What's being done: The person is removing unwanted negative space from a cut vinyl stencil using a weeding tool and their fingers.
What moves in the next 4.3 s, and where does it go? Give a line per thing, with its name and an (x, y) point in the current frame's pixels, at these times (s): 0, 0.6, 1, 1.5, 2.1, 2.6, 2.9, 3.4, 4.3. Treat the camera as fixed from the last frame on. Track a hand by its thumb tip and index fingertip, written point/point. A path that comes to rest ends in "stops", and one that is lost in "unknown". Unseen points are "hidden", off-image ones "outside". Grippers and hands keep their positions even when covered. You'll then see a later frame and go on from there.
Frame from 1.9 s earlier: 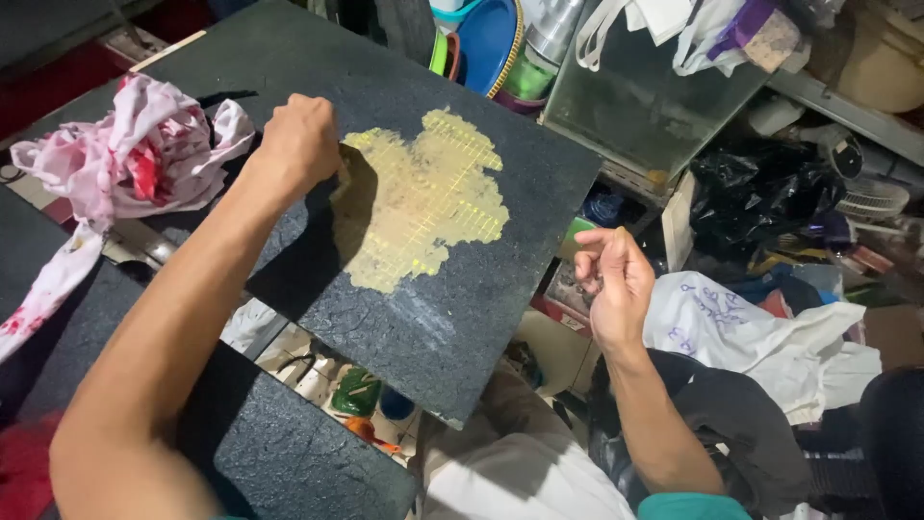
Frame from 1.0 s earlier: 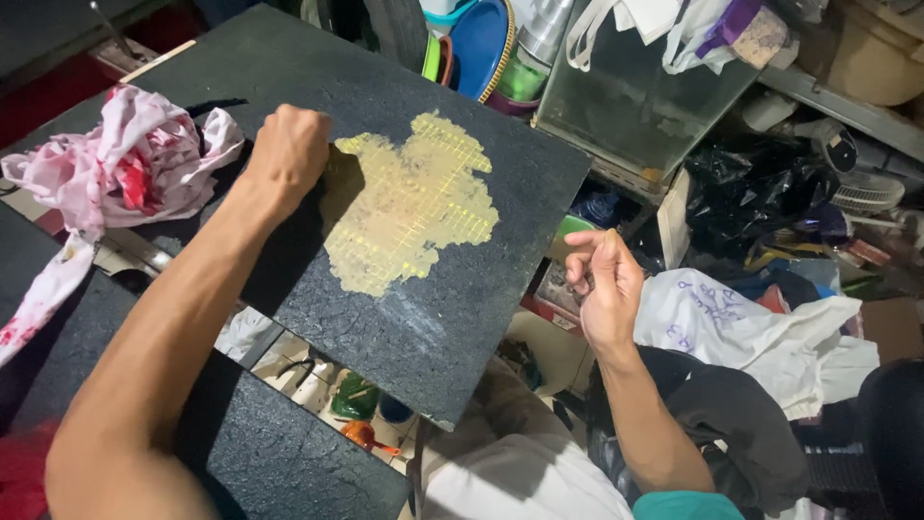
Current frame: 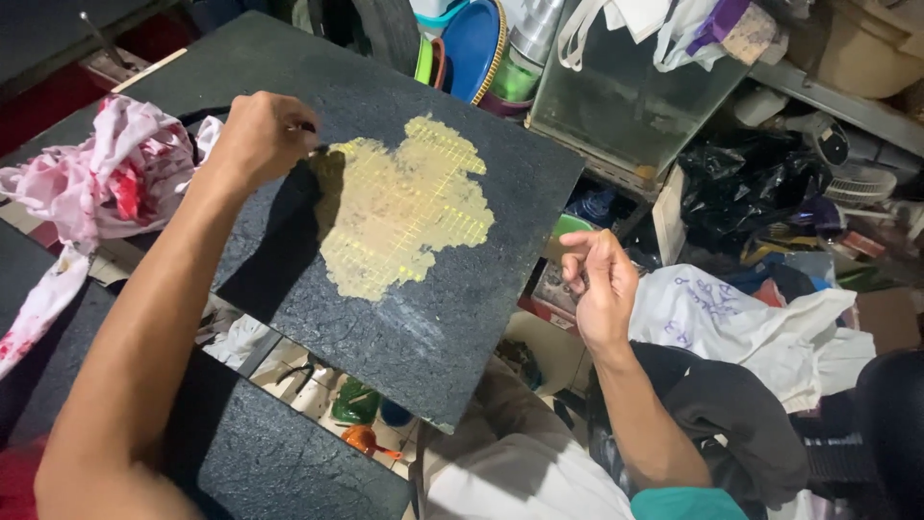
small weeding needle with black wad: (305, 127) (457, 180) (442, 157) (414, 168) stops
left hand: (307, 136)/(318, 129) (472, 199)/(458, 182) (450, 161)/(453, 141) (418, 178)/(424, 158) stops
right hand: (599, 244)/(566, 244) (505, 243)/(480, 184) (486, 136)/(462, 117) (473, 177)/(471, 178) (477, 174)/(483, 182) (472, 175)/(477, 181) (471, 174)/(482, 179) (475, 173)/(478, 176) (483, 171)/(488, 185)

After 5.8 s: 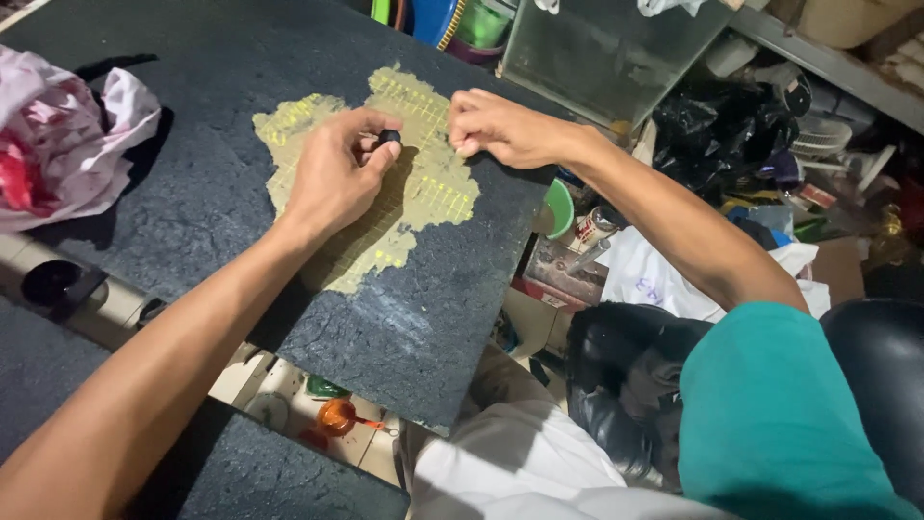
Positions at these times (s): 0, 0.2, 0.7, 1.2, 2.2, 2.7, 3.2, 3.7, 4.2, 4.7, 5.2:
small weeding needle with black wad: (388, 137) (388, 137) (388, 139) (390, 137) (395, 141) (416, 148) (418, 155) (390, 139) (386, 139) (389, 143) (394, 142)
left hand: (395, 146)/(402, 130) (393, 148)/(399, 129) (394, 147)/(401, 131) (391, 145)/(402, 125) (396, 149)/(405, 129) (421, 160)/(424, 119) (460, 177)/(445, 140) (399, 132)/(413, 114) (406, 120)/(420, 134) (410, 124)/(423, 134) (416, 141)/(420, 128)
right hand: (472, 135)/(474, 151) (468, 161)/(449, 152) (460, 147)/(468, 161) (459, 164)/(455, 160) (465, 138)/(471, 140) (435, 128)/(457, 152) (414, 147)/(441, 147) (461, 138)/(461, 143) (459, 160)/(464, 160) (473, 149)/(472, 154) (449, 130)/(443, 125)

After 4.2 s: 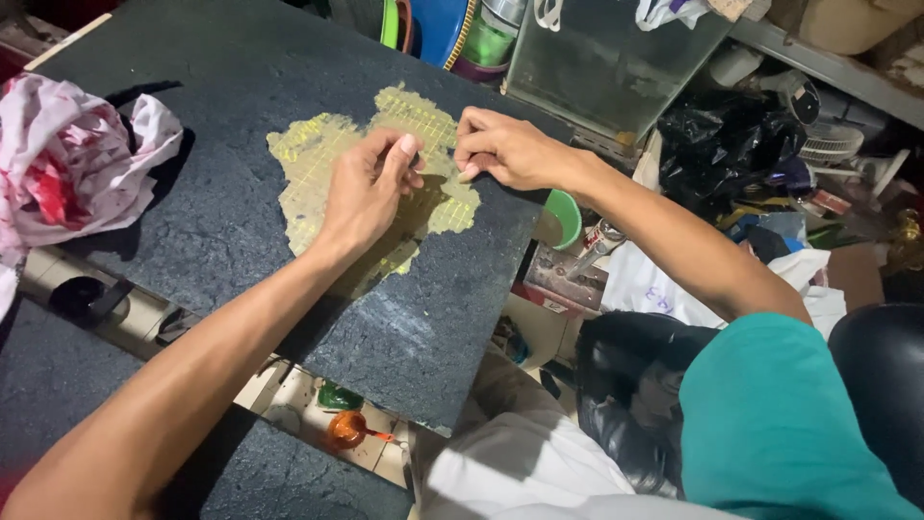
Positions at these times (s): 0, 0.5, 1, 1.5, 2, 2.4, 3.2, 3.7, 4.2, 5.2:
left hand: (407, 135)/(422, 148) (412, 138)/(425, 148) (418, 154)/(422, 142) (419, 157)/(428, 149) (419, 156)/(427, 152) (413, 157)/(423, 143) (405, 138)/(417, 131) (409, 141)/(422, 135) stops
right hand: (461, 172)/(466, 171) (472, 161)/(473, 166) (450, 144)/(445, 139) (484, 142)/(482, 153) (503, 153)/(479, 156) (474, 158)/(460, 156) (469, 168)/(482, 173) (467, 177)/(470, 180) (470, 168)/(479, 176) (477, 166)/(477, 178)

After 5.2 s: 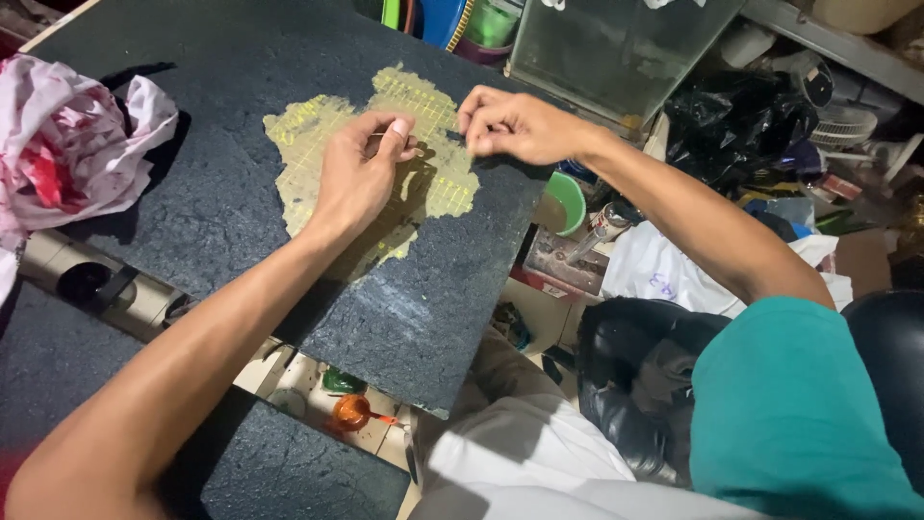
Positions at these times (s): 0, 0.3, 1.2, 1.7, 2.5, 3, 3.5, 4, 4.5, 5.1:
right hand: (475, 147)/(475, 159) (472, 159)/(464, 158) (458, 162)/(465, 149) (468, 139)/(488, 148) (483, 138)/(500, 156) (471, 139)/(473, 154) (505, 154)/(485, 153) (481, 141)/(489, 162) (470, 128)/(470, 146) (478, 130)/(476, 139)

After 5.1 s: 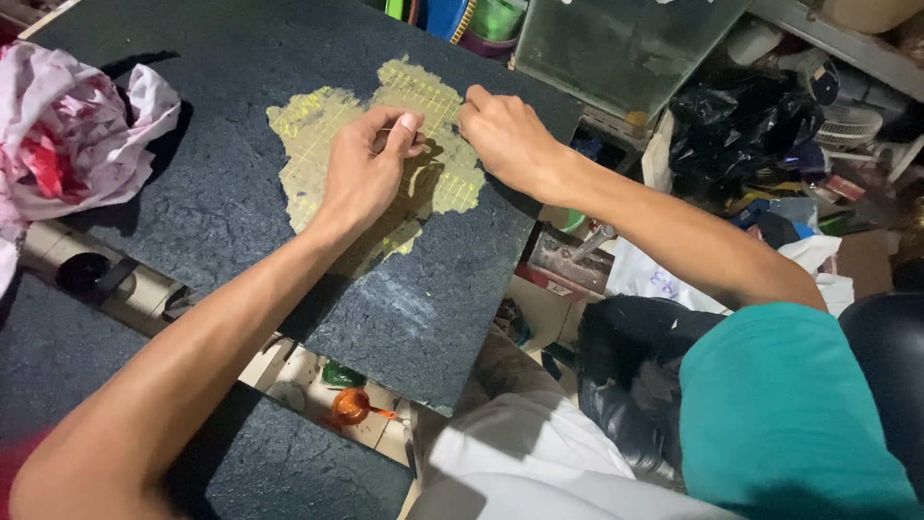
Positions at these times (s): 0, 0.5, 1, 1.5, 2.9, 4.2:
right hand: (483, 126)/(481, 135) (474, 124)/(468, 131) (479, 123)/(479, 136) (464, 128)/(461, 126) (491, 137)/(482, 137) (479, 116)/(468, 129)

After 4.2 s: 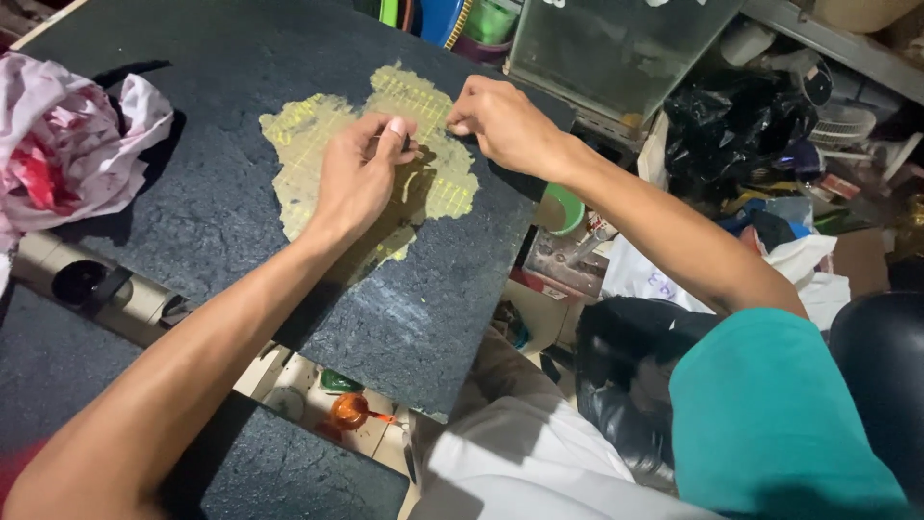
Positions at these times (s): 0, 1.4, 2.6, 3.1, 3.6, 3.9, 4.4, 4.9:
small weeding needle with black wad: (378, 140) (405, 143) (406, 143) (406, 144) (406, 144) (406, 142) (388, 140) (408, 142)
left hand: (402, 122)/(420, 129) (405, 122)/(420, 126) (405, 123)/(420, 129) (404, 120)/(421, 130) (405, 121)/(422, 128) (405, 120)/(421, 127) (413, 127)/(421, 129) (422, 156)/(428, 126)
right hand: (472, 122)/(460, 135) (450, 124)/(444, 135) (441, 137)/(448, 135) (449, 112)/(457, 123) (443, 125)/(446, 131) (454, 118)/(444, 107) (478, 96)/(463, 117) (471, 137)/(477, 139)

